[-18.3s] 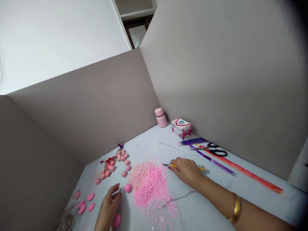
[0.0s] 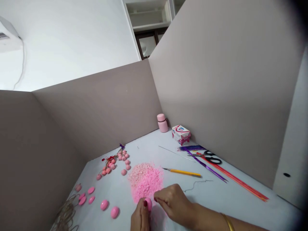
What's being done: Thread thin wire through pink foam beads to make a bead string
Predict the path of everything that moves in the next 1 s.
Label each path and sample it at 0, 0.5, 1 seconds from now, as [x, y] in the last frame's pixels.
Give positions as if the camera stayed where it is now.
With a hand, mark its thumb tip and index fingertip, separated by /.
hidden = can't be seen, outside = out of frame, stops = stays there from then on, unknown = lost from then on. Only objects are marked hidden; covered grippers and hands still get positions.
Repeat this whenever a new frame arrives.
left hand: [146, 200]/[150, 212] [147, 200]/[147, 194] unknown

